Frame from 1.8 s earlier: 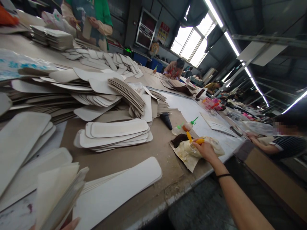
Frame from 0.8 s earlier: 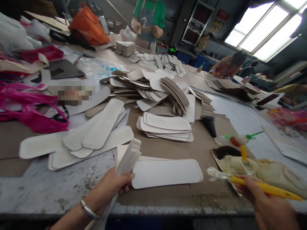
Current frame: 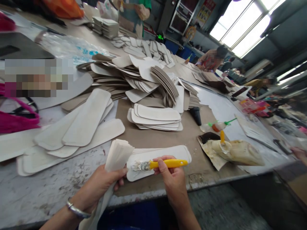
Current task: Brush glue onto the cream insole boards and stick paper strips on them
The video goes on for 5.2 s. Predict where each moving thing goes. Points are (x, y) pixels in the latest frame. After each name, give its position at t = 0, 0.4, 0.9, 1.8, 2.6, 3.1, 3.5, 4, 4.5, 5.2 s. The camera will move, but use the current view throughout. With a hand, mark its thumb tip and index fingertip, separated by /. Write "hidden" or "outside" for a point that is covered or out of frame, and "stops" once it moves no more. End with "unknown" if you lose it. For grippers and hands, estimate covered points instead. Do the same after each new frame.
yellow-handled glue brush: (161, 164) (192, 162) (203, 160) (156, 172) (200, 168) (149, 156) (144, 155) (171, 159) (183, 154) (194, 156)
bundle of paper strips: (115, 163) (118, 161) (118, 161) (118, 174) (105, 176) (117, 157) (117, 156) (118, 154) (119, 155) (117, 157)
thin paper strip: hidden hidden hidden hidden (188, 169) (157, 174) (157, 173) (155, 165) stops
left hand: (133, 169)/(127, 175) (134, 167)/(129, 173) (134, 166)/(129, 174) (138, 186)/(136, 200) (125, 177)/(125, 180) (131, 165)/(125, 172) (131, 162)/(127, 168) (133, 162)/(125, 171) (134, 162)/(125, 173) (133, 163)/(127, 174)
right hand: (161, 159)/(158, 161) (188, 158)/(187, 157) (199, 156)/(197, 155) (140, 176)/(145, 178) (188, 164)/(187, 168) (143, 162)/(148, 166) (142, 159)/(145, 162) (169, 161)/(170, 164) (183, 156)/(185, 159) (189, 153)/(188, 159)

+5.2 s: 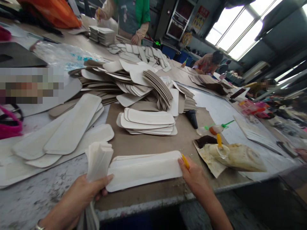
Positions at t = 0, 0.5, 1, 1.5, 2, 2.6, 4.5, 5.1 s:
yellow-handled glue brush: (186, 162) (191, 173) (185, 173) (154, 166) (173, 169) (197, 173) hidden (131, 169)
bundle of paper strips: (98, 166) (83, 175) (25, 192) (107, 163) (110, 161) (105, 164) hidden (102, 165)
cream insole board: (145, 171) (147, 178) (97, 130) (85, 116) stops
thin paper strip: (145, 171) (150, 177) (98, 130) (85, 116) stops
left hand: (115, 173)/(108, 186) (103, 181)/(98, 188) (59, 164)/(60, 165) (120, 171)/(114, 168) (118, 172)/(112, 177) (118, 174)/(111, 178) unknown
right hand: (181, 160)/(179, 166) (177, 171)/(177, 174) (186, 154)/(174, 161) (158, 156)/(150, 163) (164, 164)/(166, 167) (189, 167)/(191, 167) unknown

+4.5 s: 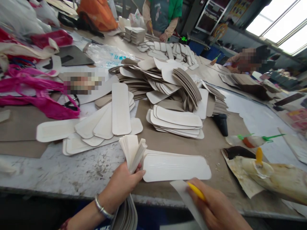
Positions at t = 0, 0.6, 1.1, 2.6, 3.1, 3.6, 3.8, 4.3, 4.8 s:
yellow-handled glue brush: hidden (158, 164) (153, 163) (210, 169) (214, 175) (222, 182) (221, 181) (212, 175) (207, 177)
bundle of paper strips: hidden (135, 155) (137, 153) (137, 153) (128, 154) (118, 155) (115, 156) (109, 155) (113, 155)
cream insole board: (177, 168) (177, 168) (177, 168) (174, 169) (172, 170) (169, 174) (167, 175) (154, 169) (156, 171)
thin paper strip: hidden (171, 194) (172, 195) (172, 170) (171, 170) (169, 173) (167, 174) (153, 169) (156, 171)

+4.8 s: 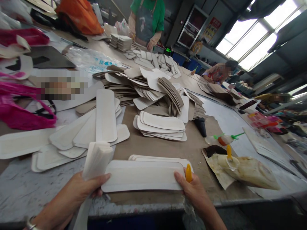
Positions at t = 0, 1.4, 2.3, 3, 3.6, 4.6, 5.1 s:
yellow-handled glue brush: (189, 175) (188, 174) (177, 172) (209, 182) (181, 186) (161, 197) (167, 179)
bundle of paper strips: (96, 165) (123, 157) (128, 157) (127, 160) stops
cream insole board: (143, 176) (82, 109) stops
thin paper strip: (143, 176) (82, 109) stops
left hand: (111, 172)/(100, 188) (136, 166)/(127, 172) (136, 170)/(129, 177) (136, 171)/(125, 185) (138, 171)/(125, 186) (134, 171)/(127, 178) (135, 171)/(127, 179)
right hand: (175, 171)/(174, 178) (188, 166)/(181, 170) (168, 167)/(168, 169) (201, 176)/(199, 171) (179, 182)/(175, 174) (152, 188)/(149, 182) (166, 174)/(161, 174)

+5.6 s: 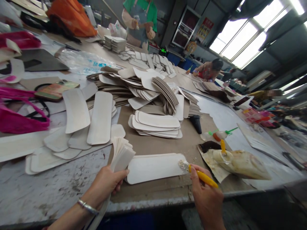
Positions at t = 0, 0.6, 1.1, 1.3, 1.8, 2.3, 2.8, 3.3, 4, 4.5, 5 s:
yellow-handled glue brush: (199, 174) (212, 173) (152, 164) (152, 165) (169, 170) (163, 190) (140, 159) (137, 160) (145, 164) (176, 163) (174, 162)
bundle of paper strips: (120, 158) (106, 158) (122, 166) (123, 167) (117, 169) (113, 157) (117, 156) (118, 154) (117, 154) (113, 156) (114, 157)
thin paper strip: hidden hidden hidden (136, 166) (136, 188) (158, 206) (160, 183) (161, 185) (156, 182) (151, 169) (150, 168)
left hand: (129, 169)/(122, 180) (120, 166)/(112, 183) (141, 180)/(138, 184) (141, 182)/(140, 185) (134, 177)/(132, 184) (129, 168)/(123, 168) (127, 167)/(125, 169) (127, 165)/(124, 168) (128, 164)/(124, 171) (127, 165)/(118, 175) (128, 165)/(119, 176)
right hand: (194, 169)/(192, 167) (200, 166)/(193, 164) (136, 170)/(139, 170) (135, 168)/(136, 174) (158, 165)/(154, 167) (154, 190)/(161, 200) (139, 163)/(142, 170) (137, 162)/(139, 166) (147, 169)/(150, 170) (176, 165)/(178, 169) (174, 163)/(177, 167)

